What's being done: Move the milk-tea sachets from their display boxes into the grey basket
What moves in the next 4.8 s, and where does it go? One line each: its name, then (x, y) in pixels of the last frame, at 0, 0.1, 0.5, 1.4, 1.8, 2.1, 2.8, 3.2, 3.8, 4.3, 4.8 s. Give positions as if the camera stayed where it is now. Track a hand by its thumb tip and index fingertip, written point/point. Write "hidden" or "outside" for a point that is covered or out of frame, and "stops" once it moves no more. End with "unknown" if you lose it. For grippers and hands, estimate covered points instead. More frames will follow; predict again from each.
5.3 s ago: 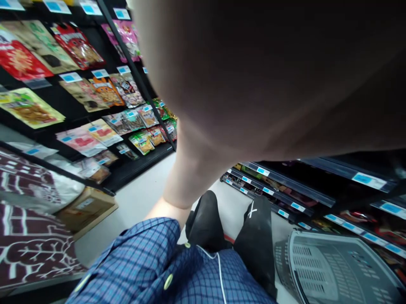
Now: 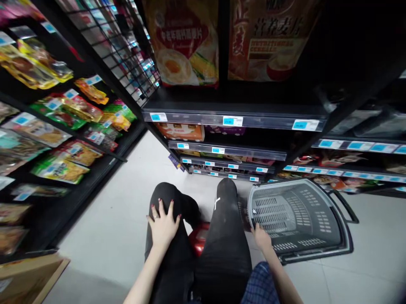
tan milk-tea display box: hidden hidden hidden (238, 166) (243, 193) (250, 202) (181, 215) (182, 206) (169, 192) stops
left hand: (177, 214)/(171, 201) (178, 212)/(173, 200) (179, 210)/(175, 198) (183, 206)/(180, 194) (183, 209)/(182, 200) (215, 203)/(218, 197) (165, 215)/(169, 205) (179, 220)/(179, 212) (180, 195)/(184, 193) (172, 198)/(192, 205) (185, 206)/(179, 209)
right hand: (254, 228)/(257, 227) (252, 220)/(255, 219) (244, 163)/(244, 159) (247, 176)/(247, 176) (264, 211)/(258, 207) (295, 242)/(278, 233) (219, 231)/(214, 235) (208, 232)/(207, 221) (192, 185)/(196, 180) (181, 174)/(183, 179) (180, 173)/(179, 173)

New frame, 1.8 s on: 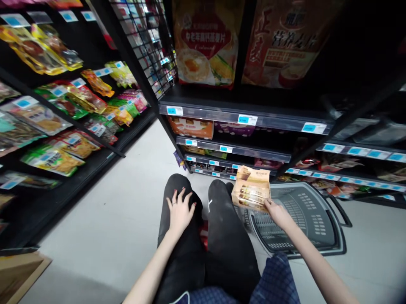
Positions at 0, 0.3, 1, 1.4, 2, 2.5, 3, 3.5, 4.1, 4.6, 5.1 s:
tan milk-tea display box: (251, 189) (265, 193) (199, 202) (201, 195) (198, 179) stops
beige milk-tea sachet: hidden hidden hidden hidden (202, 169) (205, 173) (211, 167) (213, 168) (209, 161) stops
left hand: (193, 202)/(192, 193) (229, 195)/(229, 191) (179, 204)/(181, 195) (193, 210)/(192, 202) (203, 182)/(204, 182) (203, 180)/(215, 191) (214, 188)/(204, 193) (215, 189)/(208, 196) (179, 158)/(181, 166) (175, 155)/(181, 156) (176, 159)/(173, 173)
right hand: (271, 208)/(264, 204) (307, 232)/(291, 225) (233, 222)/(227, 226) (222, 222)/(221, 212) (215, 172)/(215, 170) (206, 160)/(205, 167) (208, 158)/(203, 160) (210, 156)/(207, 160) (232, 156)/(230, 160) (234, 160)/(231, 155) (232, 157)/(232, 164)

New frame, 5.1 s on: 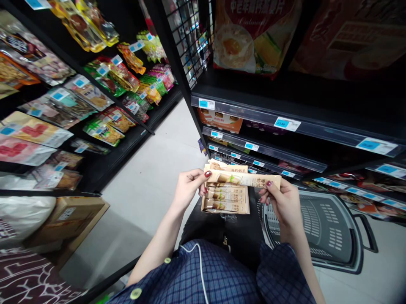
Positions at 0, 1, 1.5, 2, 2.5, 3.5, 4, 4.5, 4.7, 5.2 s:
beige milk-tea sachet: (242, 179) (216, 175) (192, 170) (222, 186) (219, 178) (201, 174) (214, 179) (215, 180) (227, 187) hidden
beige milk-tea sachet: hidden hidden hidden (224, 203) (236, 184) (241, 185) (243, 193) (248, 188) (237, 205) hidden
left hand: (211, 172)/(206, 184) (224, 190)/(228, 185) (199, 176)/(201, 170) (224, 198)/(230, 189) (225, 205)/(225, 184) (215, 181)/(213, 175) (217, 190)/(223, 181) (218, 191)/(225, 187) (221, 203)/(231, 198) (213, 194)/(217, 185)
right hand: (266, 181)/(264, 184) (233, 172)/(230, 175) (230, 196)/(229, 196) (248, 195)/(233, 195) (249, 178)/(249, 174) (255, 192)/(256, 180) (270, 185)/(271, 186) (267, 177)/(267, 179) (251, 183)/(252, 185) (256, 168)/(256, 169)

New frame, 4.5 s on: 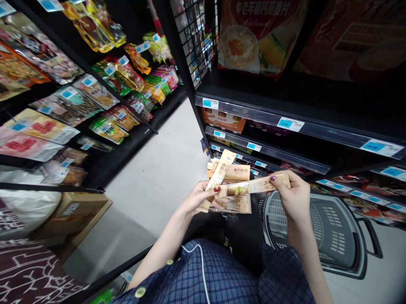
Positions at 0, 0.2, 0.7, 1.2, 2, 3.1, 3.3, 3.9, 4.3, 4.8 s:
beige milk-tea sachet: (218, 178) (229, 185) hidden hidden hidden hidden hidden hidden hidden hidden
beige milk-tea sachet: (250, 187) (239, 203) hidden hidden hidden hidden hidden hidden hidden hidden
beige milk-tea sachet: hidden hidden hidden hidden (230, 196) (251, 203) (249, 204) (229, 181) (210, 168) hidden
bunch of beige milk-tea sachets: hidden hidden (211, 179) (197, 174) (216, 180) (224, 189) (223, 188) (215, 182) (198, 176) (202, 176)
left hand: (220, 188)/(227, 185) (224, 200)/(233, 196) (215, 191)/(220, 183) (205, 183)/(207, 175) (215, 198)/(217, 201) (215, 196)/(222, 207) (212, 188)/(232, 202) (222, 203)/(220, 172) (203, 189)/(205, 168) (206, 186)/(209, 188)
right hand: (269, 176)/(270, 177) (254, 181)/(254, 184) (259, 167)/(258, 168) (234, 191)/(232, 190) (249, 190)/(242, 191) (265, 221)/(268, 206) (278, 170)/(272, 178) (253, 168)/(254, 172) (232, 205)/(231, 201) (242, 205)/(243, 210)

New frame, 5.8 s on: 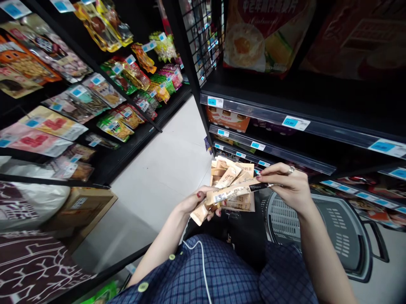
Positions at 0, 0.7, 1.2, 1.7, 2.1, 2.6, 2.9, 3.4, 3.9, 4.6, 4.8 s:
beige milk-tea sachet: (235, 191) (250, 199) (234, 192) hidden hidden hidden hidden hidden hidden hidden hidden
beige milk-tea sachet: hidden hidden hidden hidden hidden (236, 191) (238, 187) (241, 187) (245, 190) (225, 188) (211, 180)
bunch of beige milk-tea sachets: (223, 186) (223, 183) (226, 187) (207, 176) (193, 170) (219, 189) (215, 188) (217, 188) (218, 189) (224, 190) (214, 181)
left hand: (208, 198)/(224, 203) (224, 197)/(223, 202) (239, 213)/(241, 191) (208, 183)/(210, 169) (194, 174)/(195, 175) (221, 193)/(227, 194) (218, 194)/(220, 197) (223, 194)/(223, 199) (223, 196)/(224, 202) (226, 203)/(233, 186) (215, 193)/(219, 177)
right hand: (266, 179)/(257, 181) (281, 204)/(276, 204) (240, 173)/(241, 175) (240, 199)/(238, 195) (243, 200)/(242, 198) (257, 183)/(247, 184) (266, 178)/(257, 179) (268, 180)/(260, 179) (269, 189)/(263, 184) (247, 165)/(249, 170) (240, 185)/(241, 187)

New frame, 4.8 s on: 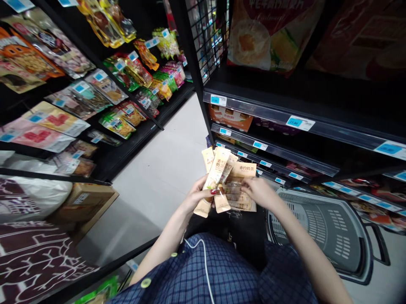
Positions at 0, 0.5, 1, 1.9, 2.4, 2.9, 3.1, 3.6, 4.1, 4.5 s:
beige milk-tea sachet: hidden hidden hidden (240, 188) (243, 186) (261, 194) (269, 186) (227, 188) hidden hidden
bunch of beige milk-tea sachets: (216, 180) (216, 177) (205, 177) (214, 182) (213, 180) (218, 183) (220, 184) (224, 190) (203, 179) (198, 177)
left hand: (217, 193)/(221, 176) (220, 184)/(217, 166) (204, 183)/(204, 175) (217, 186)/(220, 188) (218, 182)/(219, 184) unknown
right hand: (242, 185)/(242, 187) (223, 195)/(221, 189) (244, 186)/(242, 185) (260, 184)/(258, 188) (261, 182)/(255, 182) (279, 197)/(273, 192) (273, 163)/(275, 170) (238, 166)/(241, 171) (242, 189)/(240, 188) (252, 189)/(247, 188)

